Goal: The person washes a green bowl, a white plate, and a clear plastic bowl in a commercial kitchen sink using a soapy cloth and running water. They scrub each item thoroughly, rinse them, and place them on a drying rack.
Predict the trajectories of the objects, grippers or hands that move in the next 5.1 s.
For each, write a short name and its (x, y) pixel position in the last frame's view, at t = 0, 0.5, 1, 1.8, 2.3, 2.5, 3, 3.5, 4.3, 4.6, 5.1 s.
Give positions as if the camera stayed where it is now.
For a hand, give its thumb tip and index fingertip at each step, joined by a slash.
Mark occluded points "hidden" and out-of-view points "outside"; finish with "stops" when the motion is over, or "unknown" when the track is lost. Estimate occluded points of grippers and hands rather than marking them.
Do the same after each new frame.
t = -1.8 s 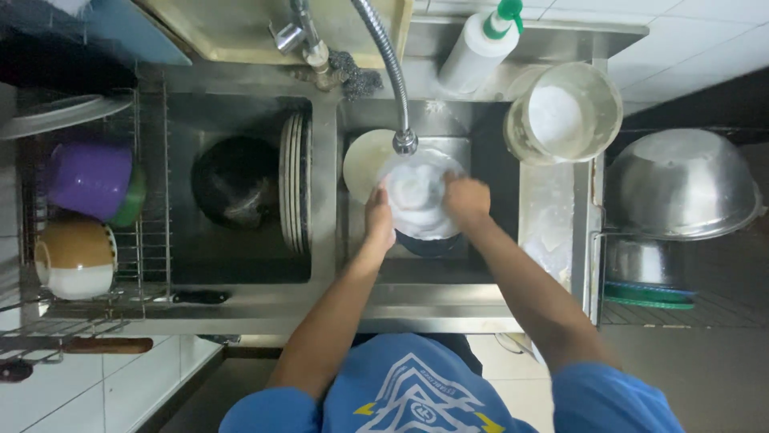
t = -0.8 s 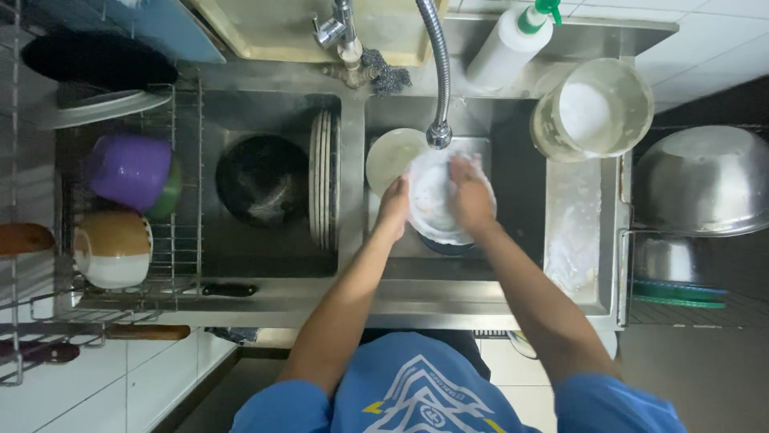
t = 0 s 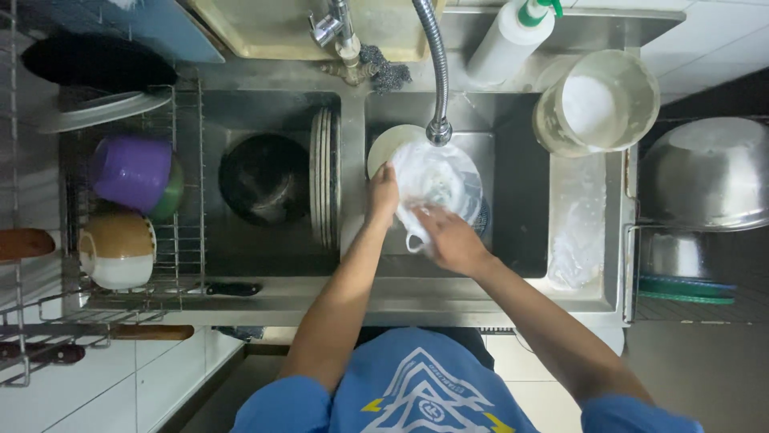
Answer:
soapy blue-white cloth: (418, 224) (494, 165) (477, 163) (493, 204) (568, 266) (564, 285) (556, 232) (433, 189) (432, 184) (434, 182) (421, 192)
clear plastic bowl: (437, 192) (451, 203) (447, 199) (450, 190) (544, 218) (567, 224) (570, 241) stops
clear plastic bowl: (390, 152) (390, 152) (390, 152) (390, 152) (390, 152) (390, 152) (390, 152) (398, 167) stops
left hand: (387, 164)/(391, 162) (427, 193)/(420, 199) (417, 178)/(428, 182) (403, 177)/(416, 175) (471, 171)/(487, 186) (525, 199)/(517, 189) (502, 200)/(499, 190) (380, 189)/(375, 193) (381, 190)/(372, 195) stops
right hand: (427, 245)/(410, 207) (485, 179)/(488, 155) (462, 175)/(468, 152) (496, 206)/(503, 191) (563, 255)/(567, 252) (557, 282)/(556, 267) (538, 237)/(552, 214) (429, 200)/(434, 186) (427, 192)/(435, 184) (423, 188)/(432, 180) (418, 201)/(423, 198)

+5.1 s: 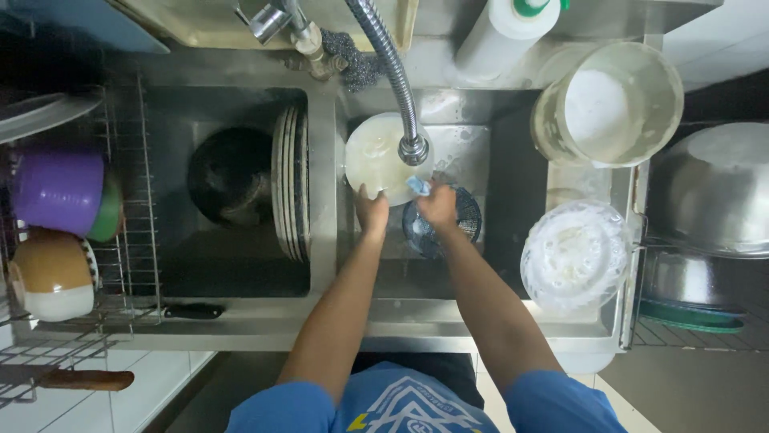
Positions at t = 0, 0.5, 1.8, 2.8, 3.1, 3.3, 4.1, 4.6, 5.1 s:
soapy blue-white cloth: (419, 186) (438, 199) (484, 188) (411, 188) (419, 171) (408, 203) (449, 208) (401, 194) (447, 200)
clear plastic bowl: (389, 159) (410, 165) (436, 154) (423, 177) (453, 198) (426, 180) (425, 195) (437, 179) (426, 166)
clear plastic bowl: hidden hidden (381, 161) (383, 140) stops
left hand: (380, 190)/(363, 184) (391, 198)/(391, 198) (364, 184)/(361, 178) (364, 173)/(370, 165) (395, 175)/(402, 170) (366, 161)/(370, 158) (395, 168)/(386, 147) (389, 165)/(397, 161) (372, 163)/(379, 156)
right hand: (417, 196)/(422, 192) (431, 210)/(438, 203) (464, 195)/(469, 186) (408, 215)/(403, 187) (413, 179)/(426, 148) (407, 225)/(396, 201) (449, 228)/(437, 198) (399, 217)/(398, 191) (439, 212)/(439, 190)

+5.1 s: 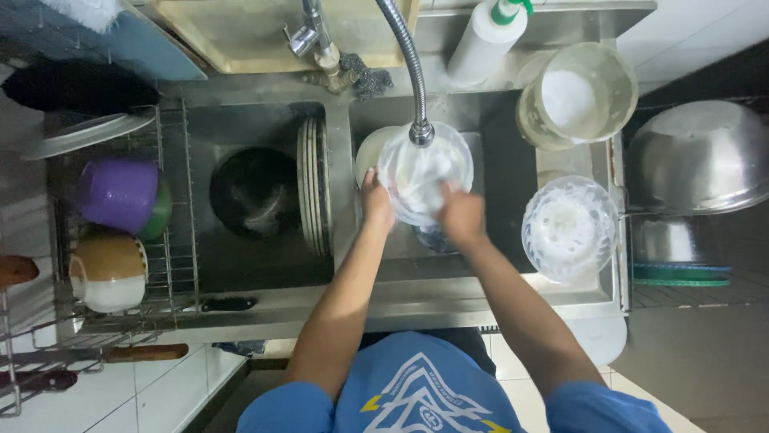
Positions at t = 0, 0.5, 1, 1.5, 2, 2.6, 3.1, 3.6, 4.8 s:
soapy blue-white cloth: (447, 196) (474, 160) (528, 239) (573, 243) (465, 210) (445, 213) (440, 214) (438, 213) (541, 100)
clear plastic bowl: (425, 173) (436, 196) (484, 195) (565, 216) (557, 225) stops
clear plastic bowl: (375, 156) (375, 156) (375, 156) (375, 156) (392, 164) (386, 170) (388, 170) (382, 166) (475, 170)
left hand: (379, 170)/(384, 164) (405, 176)/(411, 174) (446, 170)/(460, 160) (525, 195)/(523, 188) (371, 196)/(366, 204) (380, 193)/(363, 203) (378, 198)/(369, 205) (376, 201)/(374, 206) (442, 177)/(439, 156)
right hand: (441, 207)/(440, 189) (472, 167)/(478, 152) (511, 233)/(526, 225) (558, 237)/(577, 228) (453, 206)/(465, 192) (433, 208)/(443, 196) (431, 206)/(440, 196) (428, 200)/(435, 193) (548, 129)/(550, 95)

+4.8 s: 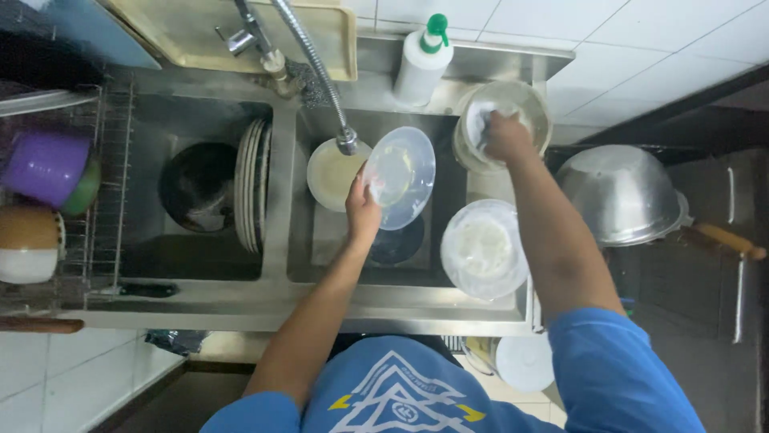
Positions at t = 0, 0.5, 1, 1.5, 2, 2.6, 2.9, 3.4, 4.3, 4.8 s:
soapy blue-white cloth: (483, 123) (403, 161) (384, 150) (343, 167) (317, 178) (377, 167) (325, 192) (352, 203) (372, 203) (363, 215)
clear plastic bowl: (399, 178) (406, 174) (387, 185) (363, 192) (354, 185) (341, 206) (356, 193) (349, 191) (330, 192) (330, 203)
left hand: (368, 182)/(367, 162) (363, 177)/(361, 169) (342, 187)/(339, 183) (313, 181)/(318, 178) (300, 169)/(307, 166) (321, 186)/(325, 185) (325, 194)/(334, 178) (316, 176)/(324, 173) (305, 177)/(309, 172) (308, 177)/(333, 176)
right hand: (488, 150)/(492, 119) (405, 174)/(402, 145) (382, 170)/(377, 153) (356, 181)/(340, 160) (321, 198)/(311, 177) (365, 178)/(367, 155) (338, 208)/(327, 179) (357, 214)/(353, 204) (360, 229)/(356, 200) (349, 221)/(353, 213)

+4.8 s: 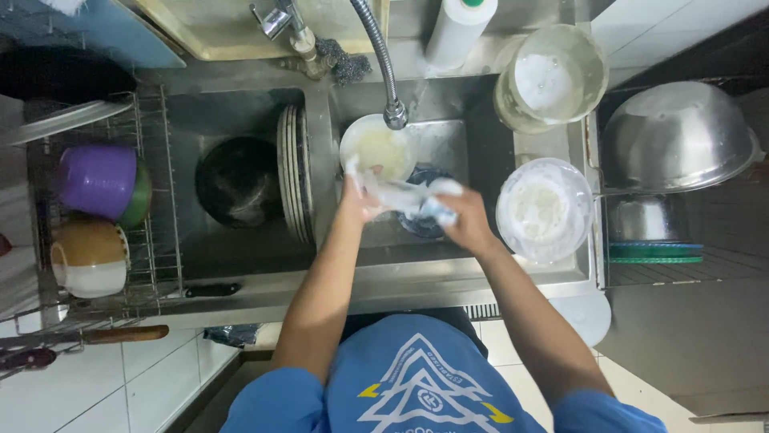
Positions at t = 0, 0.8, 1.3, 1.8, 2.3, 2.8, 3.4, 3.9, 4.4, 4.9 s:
soapy blue-white cloth: (440, 202) (446, 164) (447, 163) (559, 197) (478, 190) (438, 195) (437, 196) (437, 201) (423, 169) (424, 170)
clear plastic bowl: (394, 192) (438, 196) (456, 195) (537, 197) (548, 210) stops
left hand: (358, 167)/(381, 163) (405, 160)/(416, 163) (431, 163)/(430, 162) (489, 173)/(495, 164) (399, 167)/(394, 166) (368, 181)/(344, 190) (366, 191)/(363, 192) (368, 190)/(354, 193) (366, 188)/(355, 191) (365, 193)/(365, 194)
right hand: (427, 210)/(428, 200) (444, 176)/(442, 170) (448, 188)/(445, 168) (552, 198)/(556, 188) (475, 189)/(482, 176) (433, 196)/(438, 189) (431, 196)/(435, 188) (433, 198)/(436, 191) (416, 177)/(427, 168) (419, 176)/(429, 170)

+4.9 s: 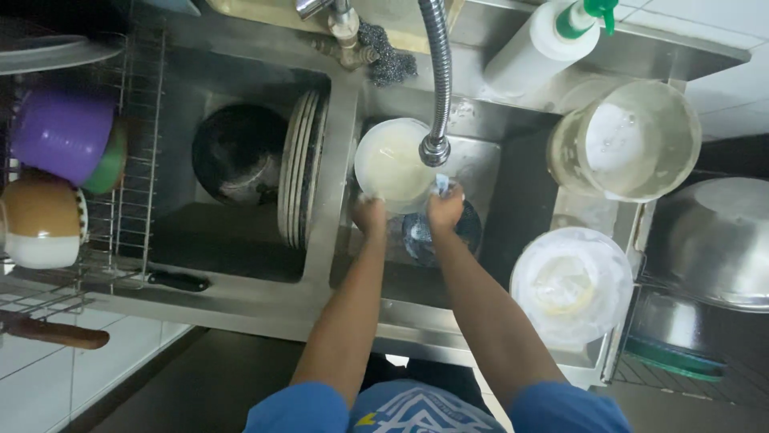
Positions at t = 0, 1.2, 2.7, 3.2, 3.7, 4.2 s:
soapy blue-white cloth: (442, 185) (475, 177) (429, 210) (428, 248) (493, 254) (411, 203)
clear plastic bowl: (398, 165) (423, 212) (450, 236) (461, 227) (454, 253) (423, 215)
left hand: (372, 198)/(372, 198) (377, 182)/(377, 173) (411, 225)/(402, 198) (419, 240)/(410, 209) (432, 246)/(416, 218) (395, 206)/(389, 187)
right hand: (435, 190)/(447, 185) (459, 207)/(460, 179) (445, 234)/(432, 203) (441, 255)/(425, 219) (484, 269)/(477, 246) (425, 212)/(422, 184)

